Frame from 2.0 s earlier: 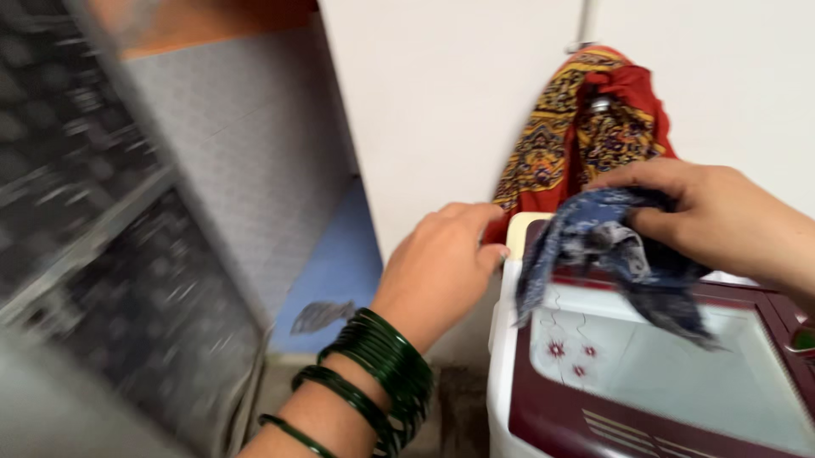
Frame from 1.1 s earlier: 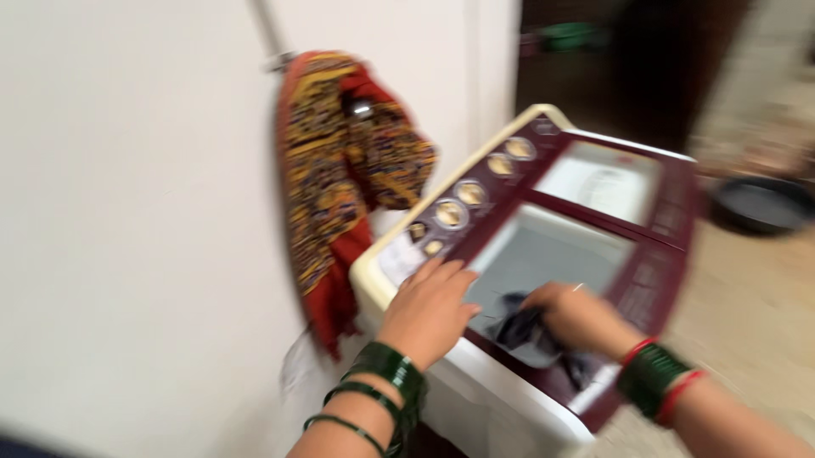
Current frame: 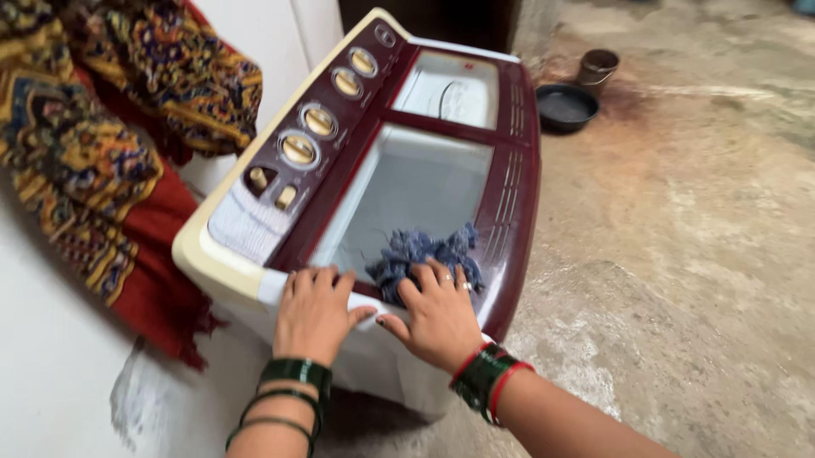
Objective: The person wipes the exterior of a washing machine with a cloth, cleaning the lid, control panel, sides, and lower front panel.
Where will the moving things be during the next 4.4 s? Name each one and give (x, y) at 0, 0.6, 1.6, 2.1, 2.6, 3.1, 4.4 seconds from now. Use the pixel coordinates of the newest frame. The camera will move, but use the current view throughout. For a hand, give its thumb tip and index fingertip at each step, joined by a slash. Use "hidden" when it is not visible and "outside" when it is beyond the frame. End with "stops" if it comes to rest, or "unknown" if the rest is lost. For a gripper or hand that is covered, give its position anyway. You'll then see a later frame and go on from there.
blue patterned cleaning cloth: (423, 258) (405, 293) (384, 333) (345, 384) (256, 344) (278, 338) (288, 359)
left hand: (371, 310)/(347, 274) (366, 326)/(339, 311) (354, 323)/(354, 308) (360, 400)/(335, 377) (290, 354)/(266, 341) (301, 345)/(274, 325) (297, 357)/(278, 340)
right hand: (383, 321)/(408, 290) (386, 326)/(404, 314) (402, 351)/(408, 337) (375, 392)/(357, 377) (344, 386)/(371, 354) (329, 377)/(349, 356) (299, 369)/(317, 346)

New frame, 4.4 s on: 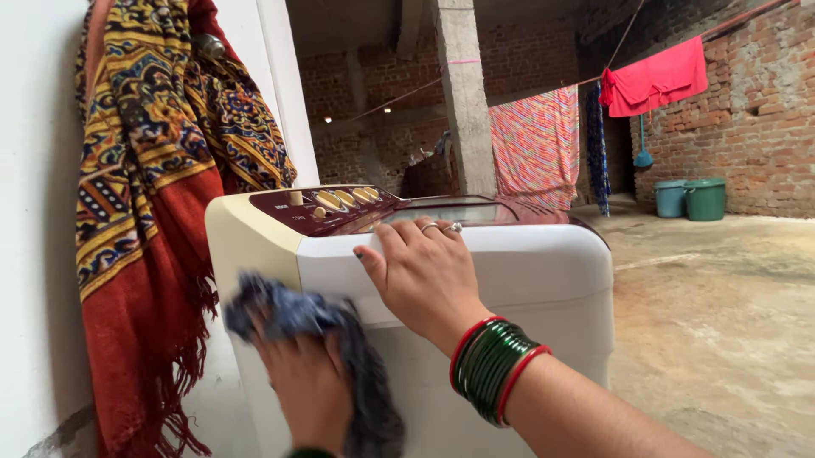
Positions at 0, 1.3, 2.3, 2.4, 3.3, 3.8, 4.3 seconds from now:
blue patterned cleaning cloth: (318, 346) (325, 329) (426, 315) (475, 322) (511, 245) (488, 259) (500, 300)
left hand: (334, 331)/(302, 315) (290, 240)/(275, 203) (341, 223)/(326, 202) (352, 231)/(345, 224) (496, 238)/(507, 232) (421, 237)/(403, 203) (355, 213)/(383, 214)
right hand: (360, 253)/(381, 228) (288, 328)/(292, 233) (403, 295)/(405, 214) (451, 296)/(450, 215) (537, 206)/(577, 167) (517, 258)/(482, 214) (504, 349)/(466, 316)

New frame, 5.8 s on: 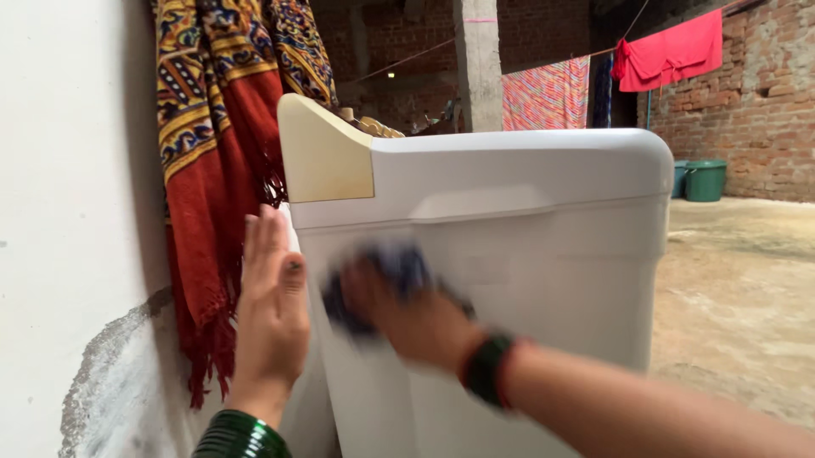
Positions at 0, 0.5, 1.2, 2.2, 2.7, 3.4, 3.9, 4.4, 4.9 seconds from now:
blue patterned cleaning cloth: (382, 286) (363, 320) (451, 262) (514, 207) (569, 201) (507, 197) (589, 213) (594, 341) (621, 250)
left hand: (300, 252)/(279, 208) (327, 290)/(303, 244) (411, 287)/(369, 235) (423, 321)/(343, 229) (433, 325)/(354, 225) (429, 322)/(349, 225) (499, 204)/(450, 152) (552, 182)/(497, 124) (547, 168)/(492, 137)
right hand: (376, 308)/(342, 280) (333, 355)/(321, 331) (440, 298)/(411, 265) (500, 250)/(463, 213) (529, 230)/(505, 182) (477, 237)/(442, 186) (547, 176)/(535, 139) (570, 397)/(542, 350) (594, 233)/(670, 168)

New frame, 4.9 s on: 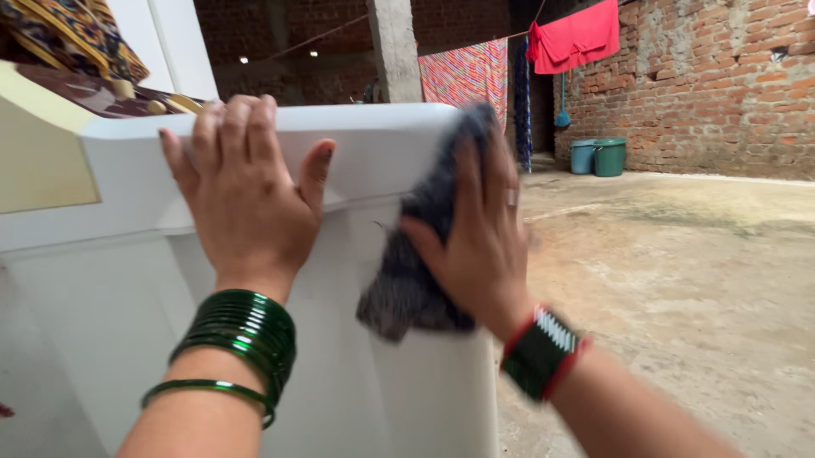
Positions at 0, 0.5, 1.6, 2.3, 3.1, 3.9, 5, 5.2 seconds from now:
blue patterned cleaning cloth: (430, 242) (437, 283) (447, 326) (393, 314) (385, 391) (325, 407) (288, 347) (244, 279)
left hand: (328, 146)/(262, 108) (358, 234)/(297, 167) (377, 335)/(340, 284) (299, 432)/(302, 376) outside/(254, 424) outside/(279, 378) (199, 412)/(156, 368) (178, 423)/(122, 382)
right hand: (405, 224)/(470, 140) (425, 246)/(482, 200) (414, 310)/(495, 265) (345, 365)/(337, 294) (350, 443)/(323, 385) (327, 417)/(300, 379) (267, 374)/(226, 338) (221, 283)/(172, 256)

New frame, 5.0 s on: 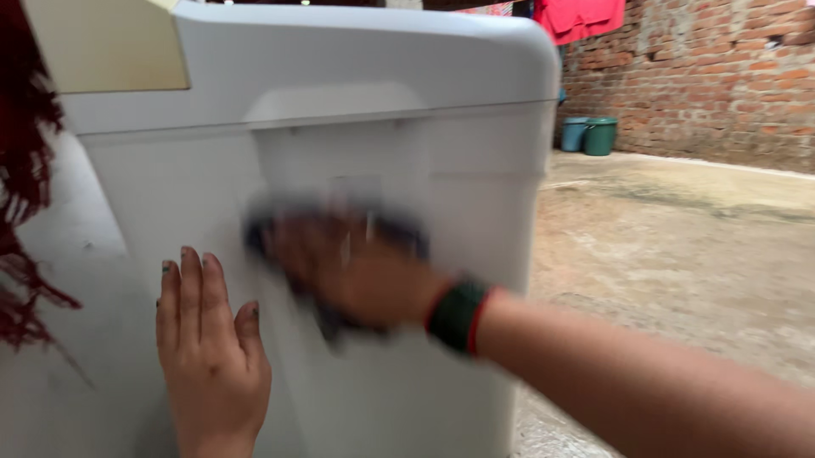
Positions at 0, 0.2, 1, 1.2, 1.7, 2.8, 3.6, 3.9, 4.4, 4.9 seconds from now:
blue patterned cleaning cloth: (334, 254) (301, 181) (235, 214) (280, 338) (193, 193) (313, 442) (405, 401) (466, 251) (461, 336) (500, 377)
left hand: (252, 305)/(213, 260) (240, 307)/(184, 266) (177, 343)/(119, 292) (188, 350)/(141, 302) (149, 350)/(96, 300) (280, 367)/(254, 315) (373, 353)/(353, 294) (395, 351)/(351, 286) (415, 343)/(387, 283) (488, 377)/(433, 289)
right hand: (313, 278)/(277, 240) (279, 182)/(237, 148) (222, 255)/(187, 207) (264, 393)/(228, 355) (184, 252)/(135, 206) outside (409, 428)/(367, 407) (450, 289)/(423, 269) (462, 360)/(441, 338) (500, 421)/(487, 404)

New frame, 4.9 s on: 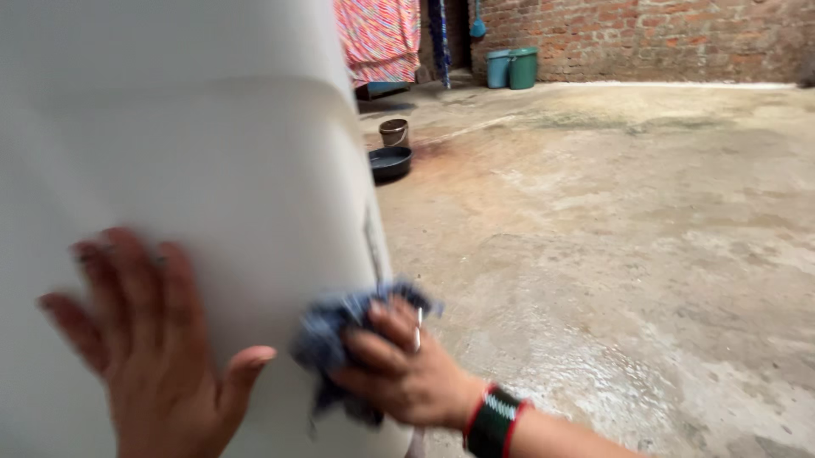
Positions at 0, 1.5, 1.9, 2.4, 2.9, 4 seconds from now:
blue patterned cleaning cloth: (354, 337) (418, 369) (425, 319) (419, 425) (421, 377) (248, 368)
left hand: (272, 347)/(173, 245) (365, 378)/(369, 326) (365, 369)/(373, 316) (372, 382)/(377, 327) (377, 380)/(380, 325) (137, 382)/(98, 314)
right hand: (358, 389)/(335, 374) (429, 372)/(435, 349) (396, 344)/(424, 319) (439, 413)/(450, 412) (412, 384)/(439, 366) (266, 389)/(215, 380)

